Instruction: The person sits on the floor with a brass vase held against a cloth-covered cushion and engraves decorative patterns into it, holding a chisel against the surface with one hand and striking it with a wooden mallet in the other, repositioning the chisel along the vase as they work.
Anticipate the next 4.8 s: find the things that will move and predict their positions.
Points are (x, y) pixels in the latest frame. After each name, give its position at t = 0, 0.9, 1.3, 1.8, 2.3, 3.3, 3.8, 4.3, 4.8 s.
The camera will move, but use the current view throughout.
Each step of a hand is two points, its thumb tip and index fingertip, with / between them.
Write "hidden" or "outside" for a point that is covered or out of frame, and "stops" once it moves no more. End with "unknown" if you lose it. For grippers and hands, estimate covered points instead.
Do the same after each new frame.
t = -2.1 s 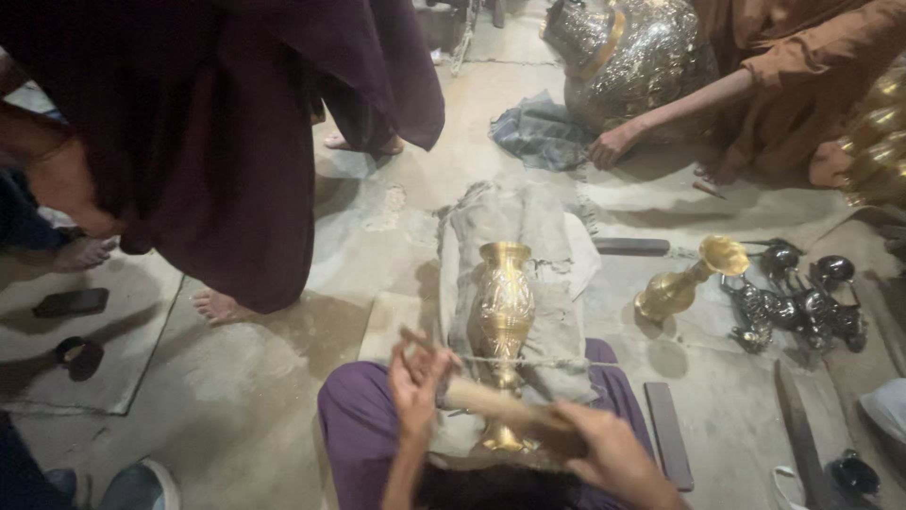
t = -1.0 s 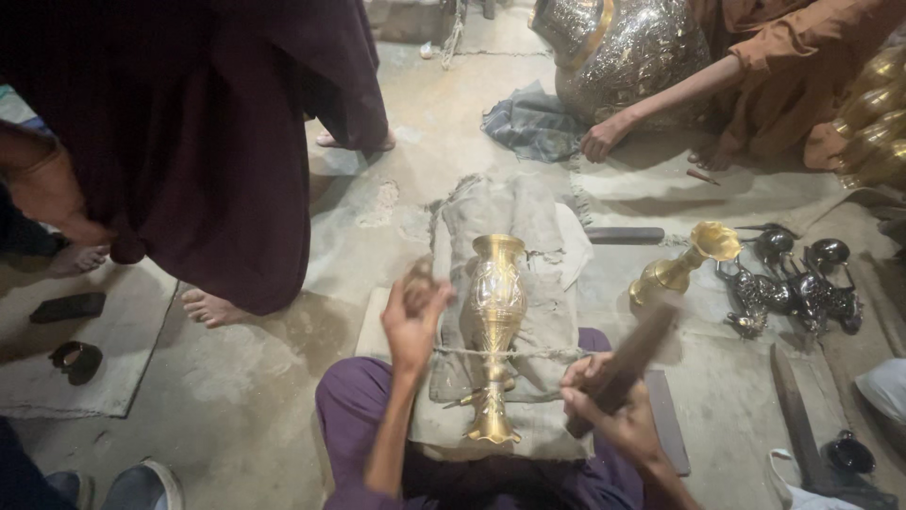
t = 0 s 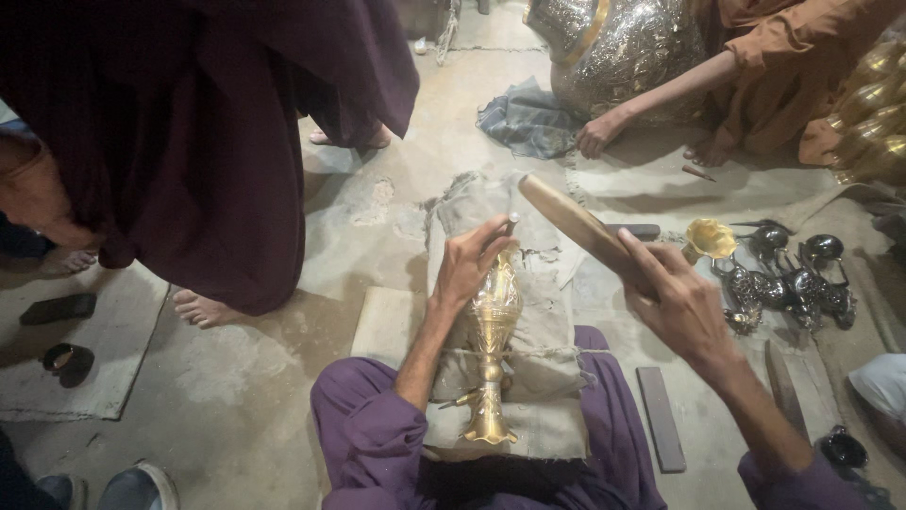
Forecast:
wooden stick mallet: (606, 248) (628, 247) (635, 253) (632, 247) (631, 238) (626, 229) (628, 227) (625, 223) (640, 232)
right hand: (624, 287)/(624, 233) (647, 259)/(622, 226) (648, 269)/(608, 228) (639, 260)/(602, 223) (630, 248)/(604, 209) (637, 253)/(616, 195) (638, 243)/(613, 197) (635, 248)/(613, 189) (650, 242)/(615, 199)

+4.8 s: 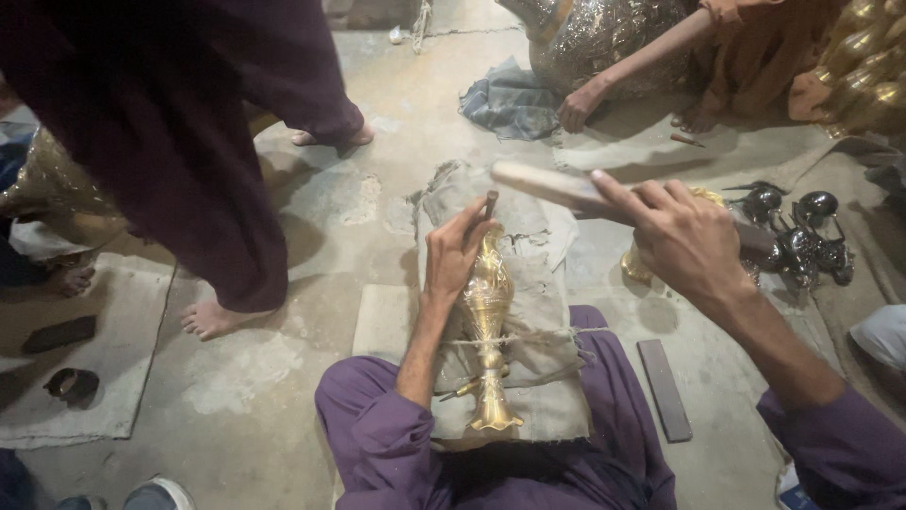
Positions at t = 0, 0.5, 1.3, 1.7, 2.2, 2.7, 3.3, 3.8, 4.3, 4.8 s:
wooden stick mallet: (628, 207) (611, 200) (621, 206) (616, 195) (616, 199) (617, 198) (619, 198) (621, 214) (615, 221) (613, 209)
right hand: (639, 216)/(600, 176) (622, 219)/(597, 165) (636, 225)/(597, 179) (634, 225)/(610, 159) (627, 224)/(611, 163) (629, 226)/(608, 166) (630, 225)/(608, 162) (634, 222)/(589, 185) (642, 239)/(599, 193) (621, 217)/(595, 180)

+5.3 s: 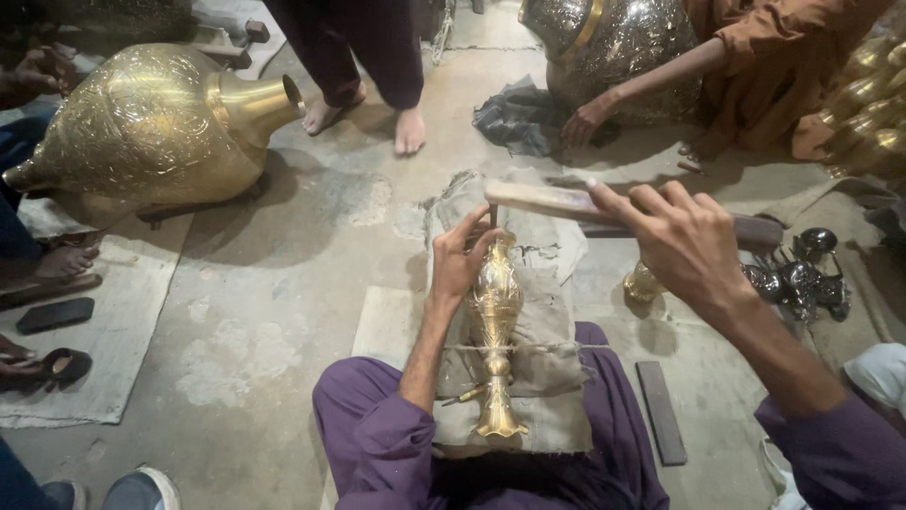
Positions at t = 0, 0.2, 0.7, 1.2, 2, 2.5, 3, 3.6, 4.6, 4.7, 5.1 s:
wooden stick mallet: (631, 213) (632, 217) (618, 194) (616, 197) (616, 195) (615, 196) (616, 200) (624, 227) (507, 420) (505, 420) (504, 403)
small metal chisel: (493, 221) (492, 220) (492, 221) (491, 221) (492, 221) (493, 220) (494, 222) (493, 221) (462, 361) (461, 359) (435, 353)
left hand: (498, 232)/(489, 203) (499, 231)/(490, 204) (497, 234)/(487, 205) (496, 233)/(487, 204) (496, 233)/(490, 204) (494, 233)/(492, 202) (495, 233)/(494, 204) (491, 234)/(491, 203) (482, 370)/(461, 351) (479, 367)/(460, 349) (459, 373)/(436, 345)
right hand: (638, 219)/(599, 187) (637, 224)/(595, 187) (633, 218)/(617, 156) (629, 222)/(611, 164) (632, 218)/(614, 157) (629, 224)/(612, 157) (629, 230)/(612, 159) (640, 235)/(597, 200) (533, 438)/(521, 398) (534, 438)/(520, 396) (527, 431)/(518, 395)

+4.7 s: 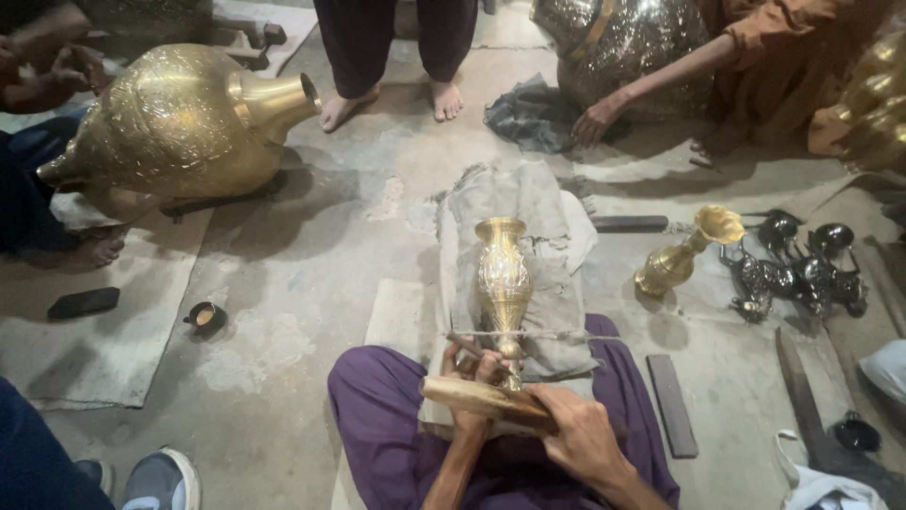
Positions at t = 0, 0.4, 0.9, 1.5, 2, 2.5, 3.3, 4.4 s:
wooden stick mallet: (515, 409) (514, 393) (621, 360) (623, 262) (615, 240) (629, 241) (636, 231) (634, 207)
small metal chisel: (471, 350) (446, 343) (465, 244) (519, 215) stops
left hand: (490, 358)/(470, 341) (470, 364)/(447, 337) (476, 255)/(458, 226) (521, 226)/(521, 196) stops
right hand: (543, 427)/(530, 386) (537, 421)/(528, 386) (554, 386)/(566, 369) (622, 306)/(641, 256) (642, 277)/(636, 226) (651, 269)/(631, 225) (660, 247)/(640, 208) (652, 246)/(652, 184)

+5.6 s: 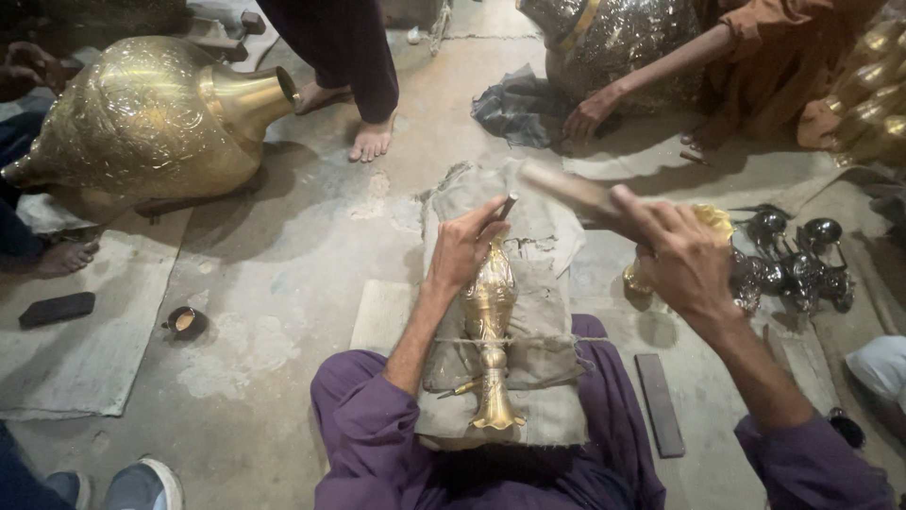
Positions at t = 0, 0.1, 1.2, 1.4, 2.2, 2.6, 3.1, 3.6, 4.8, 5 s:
right hand: (648, 236)/(621, 194) (644, 239)/(624, 197) (639, 228)/(615, 185) (643, 229)/(609, 195) (639, 232)/(634, 174) (642, 233)/(602, 201) (645, 237)/(603, 200) (648, 233)/(620, 186) (638, 236)/(607, 191) (633, 242)/(619, 181)

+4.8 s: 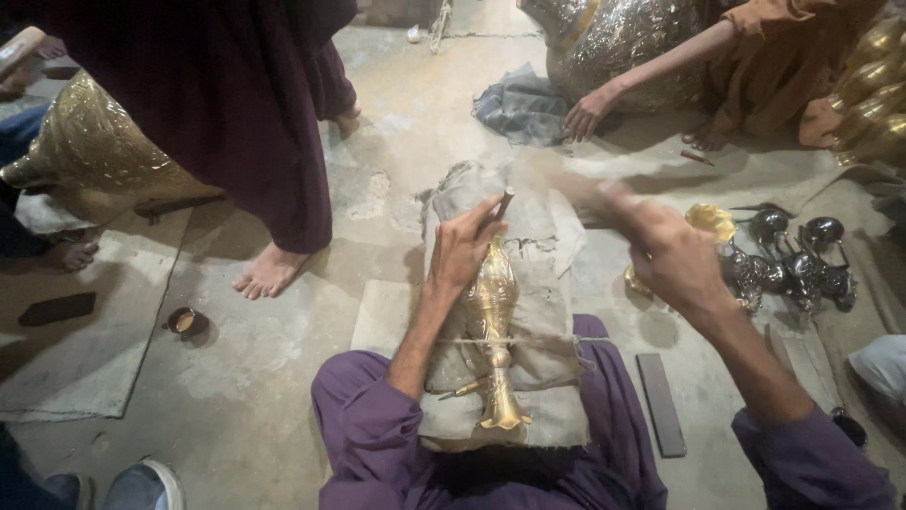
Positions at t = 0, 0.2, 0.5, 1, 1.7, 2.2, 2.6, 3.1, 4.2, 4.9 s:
wooden stick mallet: (626, 213) (620, 213) (624, 202) (623, 208) (624, 219) (617, 218) (620, 235) (616, 202) (626, 202) (628, 210)
right hand: (640, 236)/(608, 190) (635, 241)/(621, 181) (644, 239)/(635, 174) (645, 239)/(632, 180) (647, 236)/(615, 192) (638, 249)/(621, 185) (643, 261)/(610, 203) (633, 228)/(612, 166) (640, 209)/(593, 171) (643, 213)/(591, 182)

